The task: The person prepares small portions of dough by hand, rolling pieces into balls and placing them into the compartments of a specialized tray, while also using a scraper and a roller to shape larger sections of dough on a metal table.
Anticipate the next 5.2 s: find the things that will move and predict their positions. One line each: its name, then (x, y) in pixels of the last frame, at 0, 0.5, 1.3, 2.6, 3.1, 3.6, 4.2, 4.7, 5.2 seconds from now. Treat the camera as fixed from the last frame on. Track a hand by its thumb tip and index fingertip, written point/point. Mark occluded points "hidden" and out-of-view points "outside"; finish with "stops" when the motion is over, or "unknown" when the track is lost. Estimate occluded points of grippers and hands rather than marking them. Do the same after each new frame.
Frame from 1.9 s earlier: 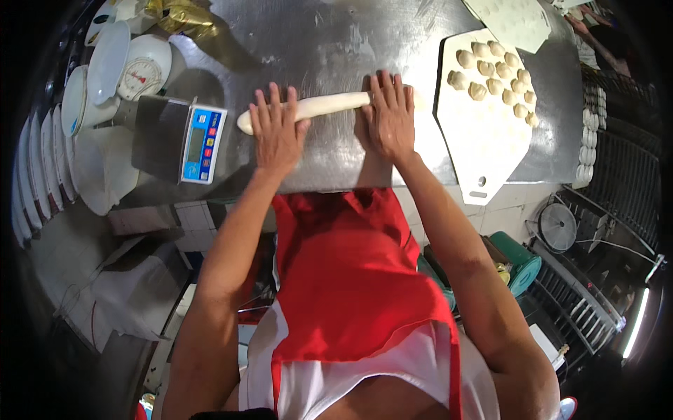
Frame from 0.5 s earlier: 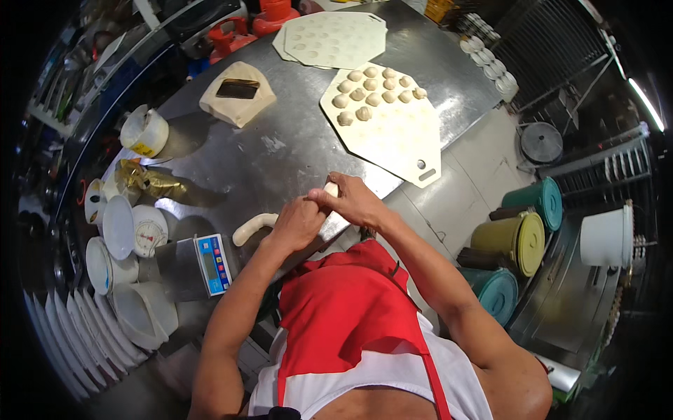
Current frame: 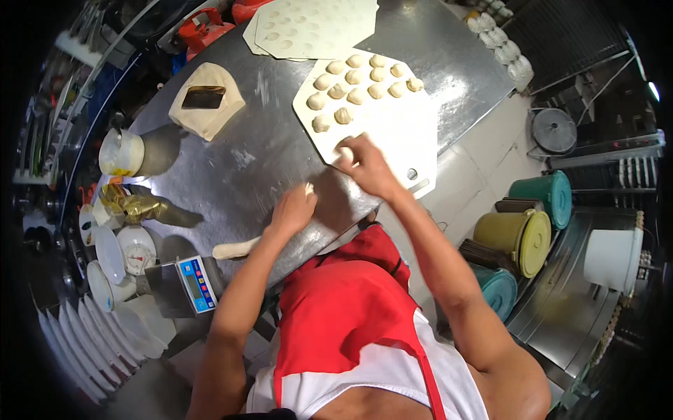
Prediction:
long dough log: (256, 245) (279, 221) (291, 193) (348, 169) (340, 171) (345, 166) (350, 159) (336, 165) (333, 181)
small dough ball: (345, 154) (367, 110) stops
left hand: (312, 201)/(305, 195) (288, 209)/(282, 186) (336, 159)/(331, 154) (348, 158)/(351, 147) (344, 166)/(334, 143) (345, 167)/(342, 168) (355, 157)/(351, 146) (338, 166)/(334, 146) (335, 180)/(330, 163)
right hand: (340, 166)/(338, 156) (303, 179)/(308, 168) (377, 121)/(379, 113) (391, 125)/(400, 115) (403, 93)/(408, 85) (338, 144)/(357, 139) (416, 115)/(417, 103) (409, 87)/(407, 78) (408, 90)/(411, 83)

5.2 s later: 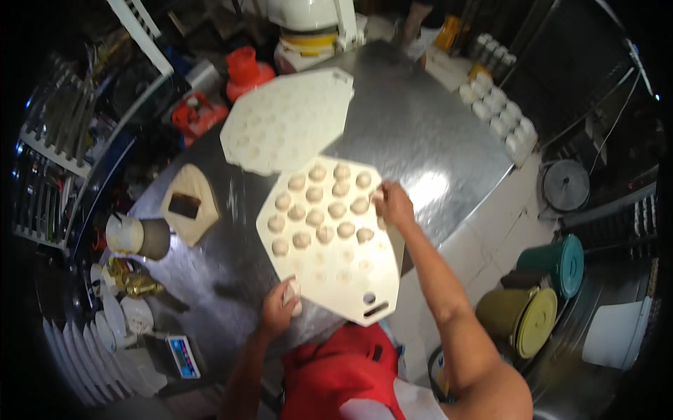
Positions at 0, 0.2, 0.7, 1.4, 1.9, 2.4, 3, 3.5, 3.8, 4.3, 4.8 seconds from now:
long dough log: (294, 297) (291, 295) (295, 295) (301, 296) (257, 308) (263, 320) (269, 331) (227, 317) (246, 319) (273, 320) hidden
small dough ball: hidden hidden (273, 323) (380, 245) (377, 250) stops
small dough ball: hidden hidden hidden hidden hidden (272, 313) (310, 283) (337, 260) stops
small dough ball: hidden hidden hidden hidden hidden hidden hidden hidden (253, 329) (284, 293) (311, 261)
left hand: (296, 297)/(294, 279) (293, 298)/(286, 273) (290, 312)/(293, 307) (302, 297)/(303, 277) (267, 315)/(269, 301) (293, 307)/(292, 300) (267, 329)/(266, 312) (237, 335)/(244, 331) (277, 311)/(277, 304) (274, 320)/(271, 299) (291, 312)/(291, 308)
right hand: (380, 197)/(386, 187) (329, 245)/(333, 235) (273, 307)/(293, 297) (381, 247)/(388, 236) (260, 313)/(262, 302) (270, 306)/(281, 301) (331, 260)/(341, 256) (221, 328)/(232, 312) (242, 329)/(250, 317) (294, 283)/(303, 273) (266, 303)/(281, 298)

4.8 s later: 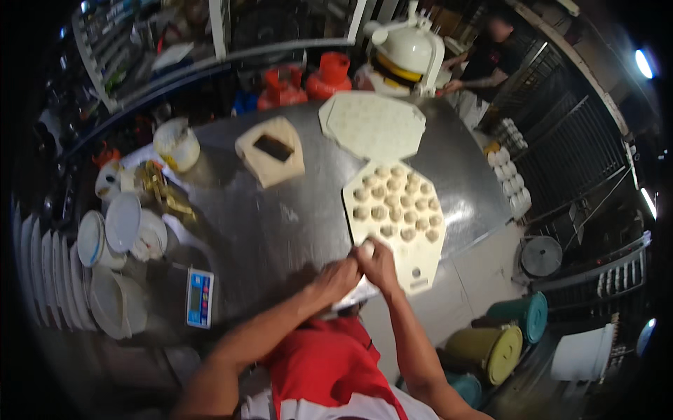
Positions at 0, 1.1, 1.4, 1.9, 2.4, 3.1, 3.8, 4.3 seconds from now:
long dough log: hidden hidden hidden (298, 278) (245, 182) hidden hidden hidden
dough strip: hidden hidden hidden hidden hidden (243, 171) (245, 206) (271, 274)
dark dough scraper: (273, 147) (273, 147) (273, 147) (273, 147) (265, 141) (229, 147) (259, 208) (211, 259)
small dough ball: (366, 249) (361, 231) stops
small dough ball: hidden hidden (350, 256) (377, 248) hidden hidden hidden (378, 247)
left hand: (355, 268)/(351, 267) (322, 269)/(323, 269) (349, 275)/(346, 272) (301, 275)/(298, 271) (243, 185)/(238, 182) (232, 160)/(227, 159) (230, 213)/(223, 211) (242, 289)/(237, 287)
right hand: (350, 247)/(359, 249) (321, 252)/(332, 249) (341, 261)/(346, 258) (368, 248)/(374, 240) (272, 156)/(278, 142) (248, 154)/(234, 138) (247, 210)/(246, 204) (298, 257)/(297, 258)

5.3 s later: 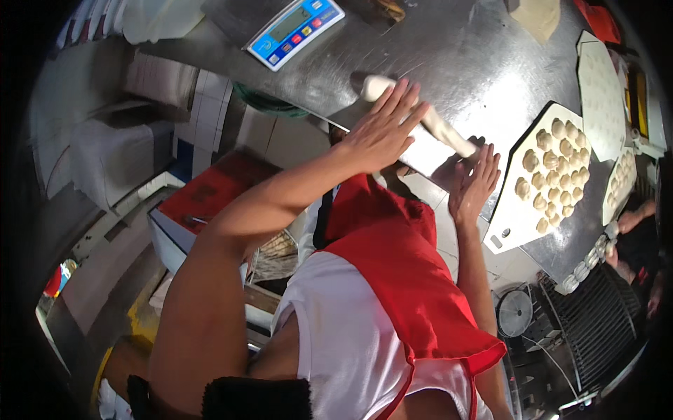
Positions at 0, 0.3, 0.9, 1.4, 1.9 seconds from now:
dough strip: (429, 119) (474, 74) (445, 136) (457, 169) (423, 131)
small dough ball: hidden hidden hidden (504, 207) (510, 228)
left hand: (416, 135)/(427, 98) (468, 34)/outside (463, 162)/(480, 129) (488, 203)/(485, 191) (475, 167)/(473, 154)
right hand: (459, 157)/(481, 136) (514, 66)/(531, 54) (487, 175)/(493, 161) (513, 201)/(503, 199) (512, 215)/(515, 208)

